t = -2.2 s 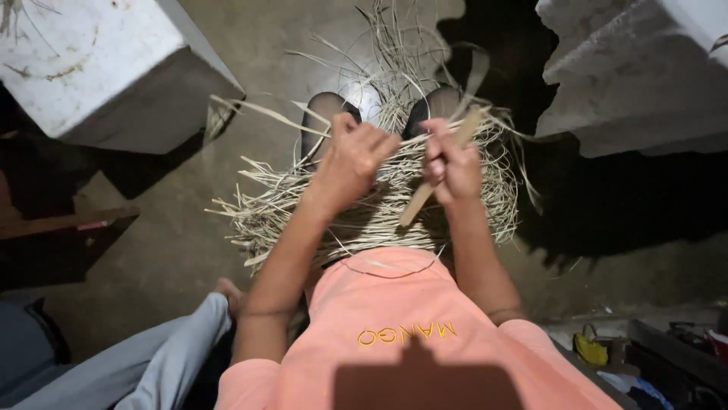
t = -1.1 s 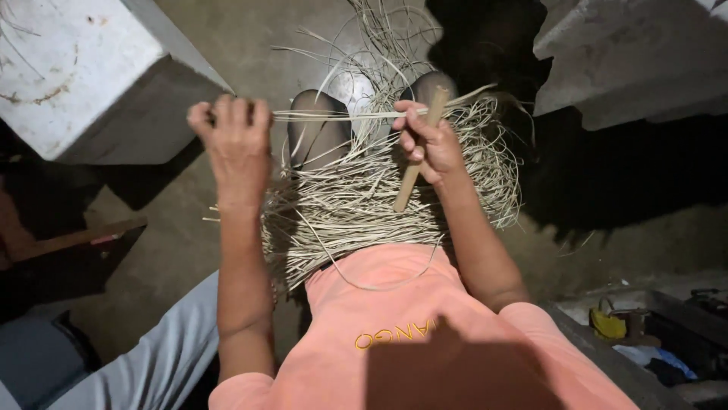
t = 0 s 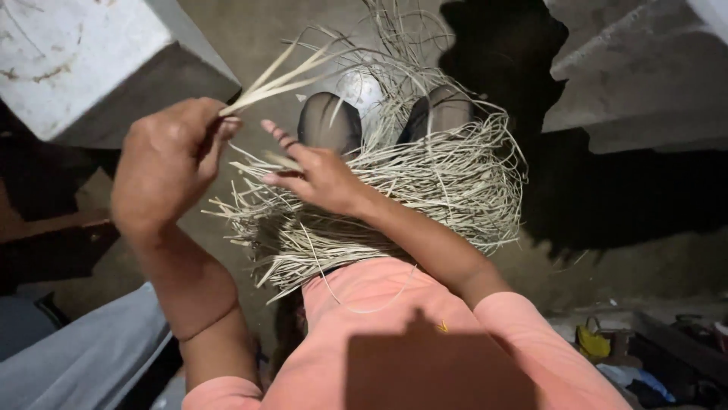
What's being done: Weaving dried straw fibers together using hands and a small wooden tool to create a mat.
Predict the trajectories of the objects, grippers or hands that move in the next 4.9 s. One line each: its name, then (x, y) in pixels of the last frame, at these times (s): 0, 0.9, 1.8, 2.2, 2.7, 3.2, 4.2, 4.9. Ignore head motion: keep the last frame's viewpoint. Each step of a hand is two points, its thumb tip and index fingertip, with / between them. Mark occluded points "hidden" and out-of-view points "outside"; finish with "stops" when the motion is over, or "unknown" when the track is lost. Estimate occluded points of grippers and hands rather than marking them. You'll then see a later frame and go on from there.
flat wooden tool: (290, 164) (374, 141) (405, 126) (420, 152) (426, 121) (536, 71) (505, 148) (460, 161)
small bunch of straw strips: (284, 80) (299, 37) (377, 128) (406, 133) (404, 94) (404, 141) (458, 133) (445, 124)
left hand: (226, 125)/(220, 124) (281, 95)/(291, 107) (364, 139)/(374, 175) (380, 150)/(386, 163) (392, 151)/(387, 179) (287, 216)/(283, 239) (402, 179)/(413, 201) (413, 181)/(416, 203)
right hand: (276, 181)/(272, 147) (375, 101)/(352, 117) (376, 111)/(377, 133) (391, 134)/(375, 135) (394, 94)/(379, 90) (550, 31)/(549, 3) (529, 131)/(533, 71) (427, 130)/(424, 160)

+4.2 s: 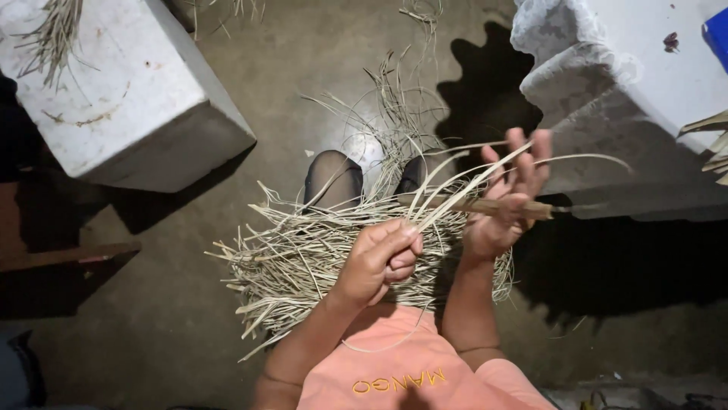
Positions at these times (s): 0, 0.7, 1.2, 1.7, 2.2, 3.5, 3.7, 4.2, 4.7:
flat wooden tool: (500, 207) (461, 215) (481, 169) (500, 183) (467, 183) (429, 188) (446, 167) (513, 175) (438, 202)
small bunch of straw strips: (461, 191) (449, 183) (451, 200) (468, 164) (398, 197) (410, 207) (418, 218) (400, 247) (415, 212)
left hand: (411, 227)/(419, 247) (420, 229)/(421, 249) (406, 251)/(402, 284) (209, 235)/(230, 225) (401, 230)/(407, 231) (424, 205)/(422, 213) (427, 209)/(417, 225) (331, 299)/(332, 293) (426, 231)/(428, 231)
right hand: (521, 195)/(523, 148) (433, 186)/(429, 213) (499, 122)/(473, 158) (525, 144)/(507, 163) (448, 164)/(463, 199) (417, 169)/(437, 194) (433, 151)/(444, 184) (510, 134)/(508, 168) (426, 197)/(434, 204)

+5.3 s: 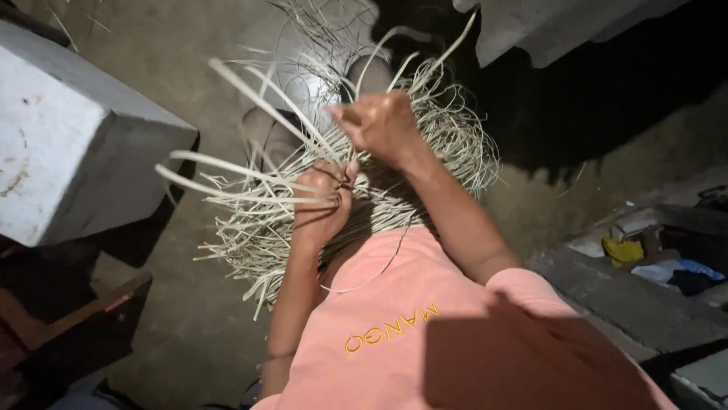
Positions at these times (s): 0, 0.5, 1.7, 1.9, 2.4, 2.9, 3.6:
flat wooden tool: (350, 114) (435, 80) (380, 149) (370, 162) (369, 166) (492, 106) hidden
small bunch of straw strips: (341, 162) (324, 192) (257, 124) (327, 130) (316, 138) (181, 224) (252, 201)
left hand: (353, 170)/(349, 187) (271, 270)/(280, 259) (263, 132)/(299, 130) (335, 131)/(363, 141) (337, 138)/(357, 139) (63, 272)/(76, 256) (232, 191)/(237, 173)
right hand: (330, 111)/(357, 128) (422, 29)/(433, 70) (402, 138)/(394, 123) (348, 159)/(351, 145) (341, 166)/(347, 167) (434, 111)/(428, 105) outside

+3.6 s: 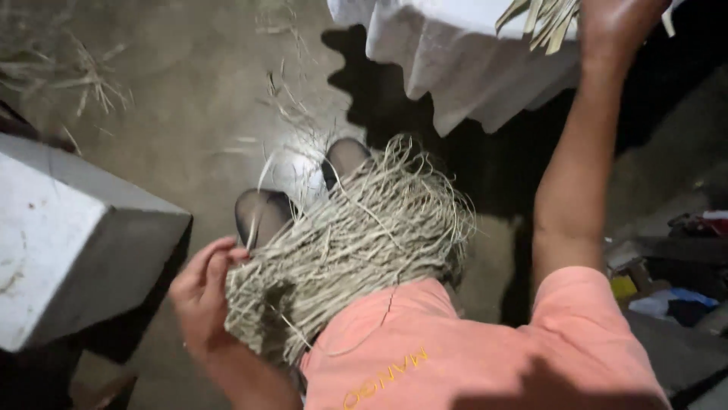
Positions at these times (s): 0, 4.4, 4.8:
left hand: (226, 258)/(230, 241) (223, 352)/(235, 366) (223, 354)/(231, 353)

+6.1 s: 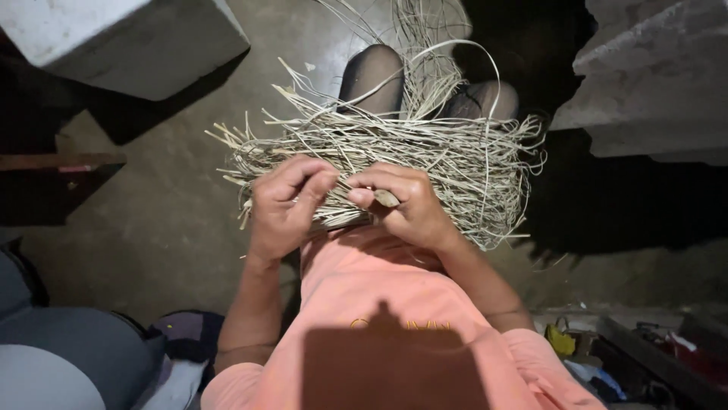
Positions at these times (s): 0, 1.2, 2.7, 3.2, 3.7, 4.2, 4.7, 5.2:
flat wooden tool: (384, 197) (376, 219) hidden (554, 227) (565, 174) (605, 197) (500, 225) (519, 215)
small bunch of straw strips: (341, 188) (348, 200) (533, 159) (527, 143) (542, 162) (504, 168) (509, 151) (504, 161)
left hand: (331, 174)/(340, 174) (342, 198)/(331, 190) (279, 72)/(282, 64) (506, 141)/(499, 154) (525, 175)/(510, 189) (483, 176)/(477, 177) (503, 161)/(494, 170) (490, 180)/(475, 197)
right hand: (354, 194)/(347, 190) (361, 210)/(366, 208) unknown

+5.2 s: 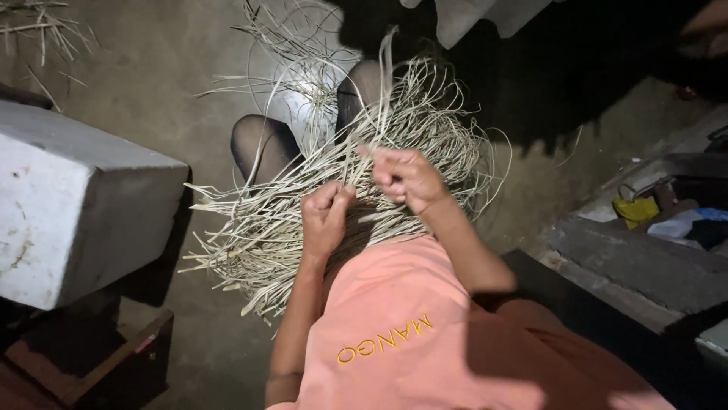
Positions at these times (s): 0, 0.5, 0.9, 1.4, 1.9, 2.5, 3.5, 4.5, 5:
flat wooden tool: (406, 189) (411, 170) (360, 186) (374, 161) (391, 170) (441, 113) (399, 115) (330, 202) (377, 165)
small bunch of straw strips: (355, 162) (326, 167) (347, 165) (356, 179) (344, 184) (349, 197) (366, 197) (333, 218) (343, 200)
left hand: (352, 188)/(353, 209) (330, 187)/(331, 204) (347, 194)/(345, 208) (360, 208)/(356, 233) (331, 217)/(334, 231) (331, 252)/(329, 271) (345, 233)/(336, 254) (335, 224)/(324, 245) (332, 238)/(320, 264)
right hand: (377, 158)/(364, 148) (396, 148)/(384, 159) (325, 166)/(349, 174) (346, 130)/(365, 146) (365, 136)/(375, 159) (433, 76)/(436, 101) (377, 84)/(386, 106) (306, 191)/(332, 197) (348, 141)/(366, 111)

